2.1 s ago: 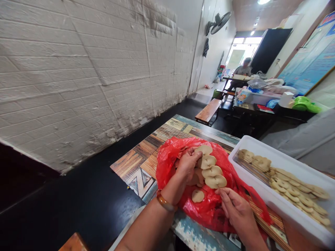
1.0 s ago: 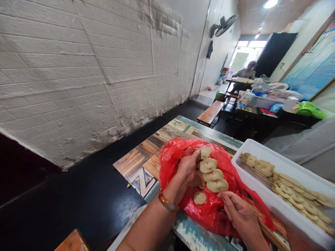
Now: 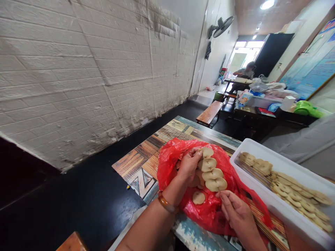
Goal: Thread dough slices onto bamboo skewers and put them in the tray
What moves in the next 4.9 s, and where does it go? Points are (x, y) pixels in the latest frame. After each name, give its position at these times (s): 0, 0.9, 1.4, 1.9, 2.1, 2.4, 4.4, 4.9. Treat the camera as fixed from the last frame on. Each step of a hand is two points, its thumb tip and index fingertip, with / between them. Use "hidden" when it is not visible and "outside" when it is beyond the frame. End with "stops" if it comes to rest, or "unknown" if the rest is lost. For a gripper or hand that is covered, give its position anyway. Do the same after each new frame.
bamboo skewer loaded with dough slices: (211, 171) (213, 171) (213, 171) (210, 171) (211, 171) (211, 171) (216, 164) (217, 162)
right hand: (220, 195)/(216, 199) (221, 193)/(218, 202) (222, 193)/(219, 200) (219, 195)/(215, 200) (219, 196)/(215, 198) (221, 197)/(216, 196) (225, 191)/(219, 192) (223, 190)/(217, 192)

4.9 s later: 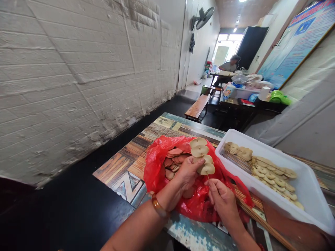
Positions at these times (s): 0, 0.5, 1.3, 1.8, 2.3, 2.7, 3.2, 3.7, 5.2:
bamboo skewer loaded with dough slices: (203, 157) (204, 158) (198, 162) (196, 162) (195, 165) (196, 166) (196, 167) (196, 165) (251, 146)
left hand: (206, 159)/(208, 160) (208, 161)/(209, 163) (197, 153)/(199, 151) (198, 153)/(198, 153) unknown
right hand: (209, 183)/(204, 185) (210, 182)/(205, 187) (206, 186)/(204, 193) (205, 184)/(203, 192) (203, 185)/(201, 194) (204, 188)/(202, 195) (204, 189)/(204, 198) (204, 188)/(203, 195) (279, 168)/(270, 166)

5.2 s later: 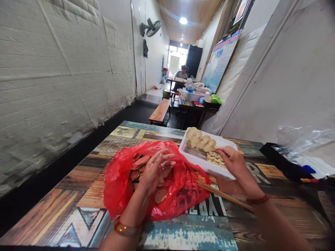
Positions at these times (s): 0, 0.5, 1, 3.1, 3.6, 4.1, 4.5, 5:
bamboo skewer loaded with dough slices: (202, 141) (199, 147) (199, 146) hidden (198, 145) stops
right hand: (219, 152)/(215, 152) (210, 152)/(211, 148) (209, 152)/(210, 148) unknown

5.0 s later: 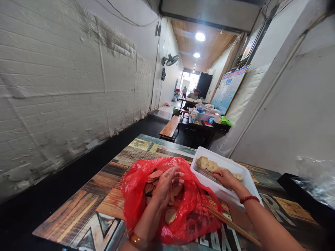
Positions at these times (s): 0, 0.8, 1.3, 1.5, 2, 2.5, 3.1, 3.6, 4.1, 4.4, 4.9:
thin bamboo skewer: hidden hidden hidden hidden outside outside outside (205, 229) (195, 236) outside (202, 221)
left hand: (175, 168)/(179, 167) (172, 203)/(175, 196) (184, 239)/(185, 228) (201, 235)/(200, 225) (211, 234)/(209, 237) (206, 235)/(205, 239) (211, 247)/(208, 246) (161, 226)/(160, 234) (156, 240)/(156, 248) (155, 233)/(153, 244) (161, 208)/(159, 208)
right hand: (211, 170)/(211, 171) (234, 219)/(228, 212) (227, 229)/(226, 222) (225, 234)/(225, 225) (223, 236)/(226, 243) (225, 235)/(226, 244) (224, 238)/(227, 246) (228, 229)/(232, 237) (234, 225)/(229, 214) (179, 250)/(173, 248) (184, 202)/(179, 201)

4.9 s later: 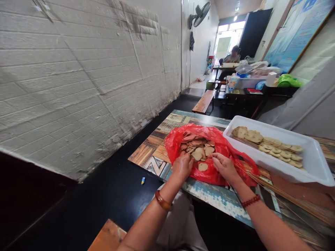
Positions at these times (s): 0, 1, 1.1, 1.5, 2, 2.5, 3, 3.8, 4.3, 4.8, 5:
thin bamboo skewer: (230, 174) (232, 173) (231, 172) (227, 169) (224, 170) (225, 170) (225, 171) (225, 169) stops
round dough slice: (197, 154) (206, 143) (207, 142) (207, 141) (207, 143) (207, 143) (207, 145) stops
left hand: (193, 160)/(192, 160) (207, 142)/(203, 139) (209, 141)/(205, 139) (207, 139)/(204, 139) (207, 141)/(205, 140) (208, 142)/(206, 141) (209, 144)/(207, 143) stops
right hand: (212, 157)/(208, 158) (220, 155)/(212, 153) unknown

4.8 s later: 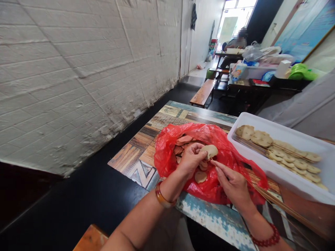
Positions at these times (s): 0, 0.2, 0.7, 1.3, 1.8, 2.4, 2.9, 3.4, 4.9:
thin bamboo skewer: (228, 185) (228, 185) (228, 184) (226, 183) (225, 185) (225, 184) (223, 182) (223, 181) (227, 183)
round dough slice: (209, 151) (210, 152) (210, 151) (211, 151) (213, 152) (213, 153) (212, 153) (213, 153) (214, 156)
left hand: (210, 152)/(206, 151) (211, 153)/(207, 152) (212, 153)/(207, 149) (212, 152)/(207, 149) (212, 154)/(207, 153) (211, 151)/(209, 153) (211, 151)/(209, 155) (210, 151)/(209, 153) (218, 158)/(214, 162)
right hand: (217, 169)/(210, 162) (217, 169)/(210, 162) (217, 169)/(210, 161) (217, 168)/(211, 162) (217, 168)/(212, 168) (219, 167)/(213, 168) (217, 168)/(212, 169) (217, 168)/(212, 169) (218, 167)/(214, 171)

